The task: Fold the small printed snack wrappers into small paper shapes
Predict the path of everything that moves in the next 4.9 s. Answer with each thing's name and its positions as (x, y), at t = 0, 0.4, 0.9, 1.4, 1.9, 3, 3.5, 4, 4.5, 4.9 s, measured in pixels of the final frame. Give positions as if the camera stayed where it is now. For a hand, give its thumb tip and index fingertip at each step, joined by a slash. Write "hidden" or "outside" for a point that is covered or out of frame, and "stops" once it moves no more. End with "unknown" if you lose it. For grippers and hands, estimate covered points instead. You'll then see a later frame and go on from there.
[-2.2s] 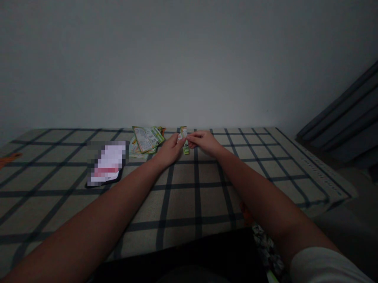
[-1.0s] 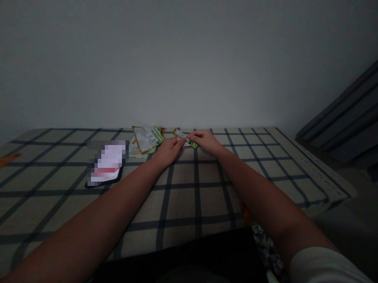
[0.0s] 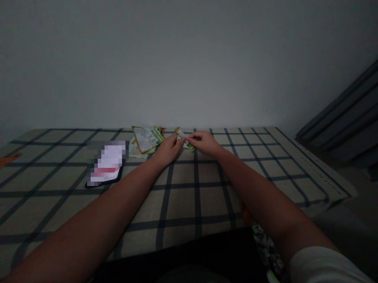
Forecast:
folded green and white snack wrapper: (185, 140) (183, 138) (182, 141) (184, 139) (190, 144) (191, 143) (191, 140) (194, 136) (191, 141) (188, 148)
left hand: (186, 138)/(179, 146) (182, 134)/(175, 143) (184, 135)/(181, 140) (183, 132)/(182, 139) (192, 144)/(191, 147) (192, 141)/(191, 145) (192, 140)/(192, 144) (192, 140)/(192, 142) (189, 142)/(192, 145) (191, 141)/(189, 150)
right hand: (185, 140)/(186, 143) (184, 138)/(185, 142) (185, 138)/(188, 140) (187, 132)/(189, 136) (188, 132)/(188, 135) (187, 134)/(190, 136) (190, 130)/(190, 131) (193, 126)/(194, 128) (189, 132)/(191, 133) (185, 137)/(189, 141)

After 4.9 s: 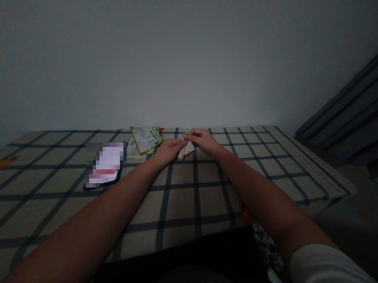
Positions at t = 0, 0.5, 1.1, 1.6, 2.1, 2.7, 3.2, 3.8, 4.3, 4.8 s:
folded green and white snack wrapper: (187, 148) (191, 144) (191, 145) (192, 143) (191, 145) (192, 141) (193, 139) (193, 143) (194, 142) (195, 139)
left hand: (190, 142)/(189, 150) (191, 142)/(191, 152) (191, 143)/(190, 152) (193, 144)/(190, 153) (191, 144)/(186, 155) (192, 144)/(188, 155) (192, 143)/(186, 153) (192, 143)/(185, 157) (192, 143)/(189, 153) (191, 139)/(188, 152)
right hand: (184, 137)/(188, 141) (185, 132)/(190, 137) (184, 138)/(190, 142) (191, 123)/(192, 138) (183, 140)/(186, 143) (189, 126)/(188, 138) (198, 118)/(193, 134) (186, 132)/(186, 140) (191, 125)/(192, 141) (195, 121)/(189, 137)

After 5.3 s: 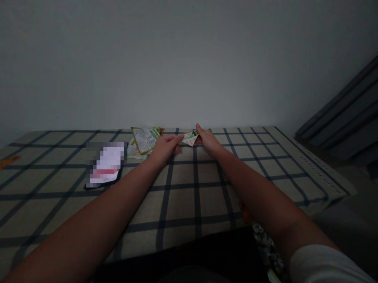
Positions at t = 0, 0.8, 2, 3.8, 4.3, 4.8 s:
right hand: (194, 121)/(190, 140) (184, 129)/(187, 143) (188, 125)/(190, 145) (186, 130)/(190, 146) (186, 136)/(188, 140) (186, 138)/(189, 143)

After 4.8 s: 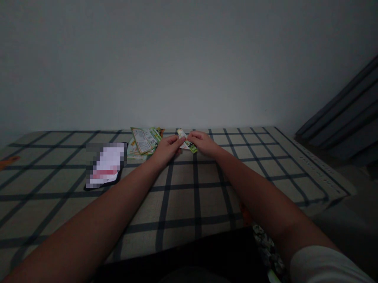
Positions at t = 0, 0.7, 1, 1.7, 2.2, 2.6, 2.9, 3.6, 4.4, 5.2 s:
left hand: (187, 138)/(181, 147) (183, 134)/(177, 144) (180, 132)/(178, 141) (185, 136)/(182, 137) (188, 139)/(186, 135) (190, 143)/(185, 134) (186, 140)/(184, 131) (181, 133)/(181, 135) (185, 136)/(183, 135) (186, 135)/(185, 136)
right hand: (186, 138)/(189, 143) (183, 136)/(190, 147) (183, 136)/(191, 146) (182, 138)/(188, 139) (183, 139)/(187, 136) (184, 139)/(186, 137) (185, 137)/(186, 133) (190, 138)/(184, 136) (185, 137)/(186, 139) (186, 133)/(188, 135)

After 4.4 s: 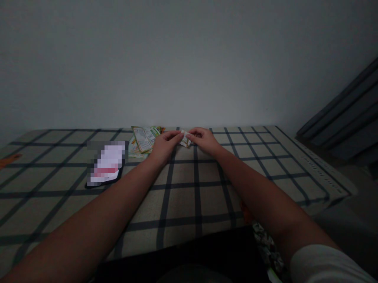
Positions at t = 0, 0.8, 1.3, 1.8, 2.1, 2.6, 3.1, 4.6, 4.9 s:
right hand: (185, 136)/(186, 138) (187, 132)/(189, 134) (188, 129)/(191, 132) (188, 129)/(191, 131) (190, 127)/(193, 130) (189, 129)/(193, 131) (188, 130)/(192, 132) (187, 132)/(188, 131) (187, 133)/(189, 134)

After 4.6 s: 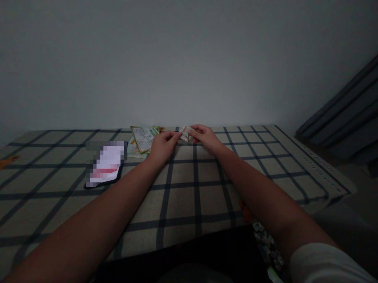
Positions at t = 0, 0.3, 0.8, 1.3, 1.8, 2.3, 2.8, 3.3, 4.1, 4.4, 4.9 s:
left hand: (182, 134)/(181, 139) (183, 132)/(182, 135) (183, 134)/(183, 138) (186, 135)/(186, 136) (187, 137)/(186, 135) (186, 137)/(185, 137) (188, 138)/(187, 137) (185, 135)/(184, 135) (187, 137)/(185, 134) (186, 139)/(185, 140) (186, 135)/(185, 136)
right hand: (186, 132)/(187, 131) (187, 133)/(188, 133) (191, 138)/(185, 135) (186, 132)/(189, 131) (187, 134)/(188, 135) (186, 137)/(187, 138) (186, 139)/(186, 139) (185, 135)/(185, 134) (185, 135)/(189, 138) (186, 134)/(189, 133) (186, 131)/(192, 133)

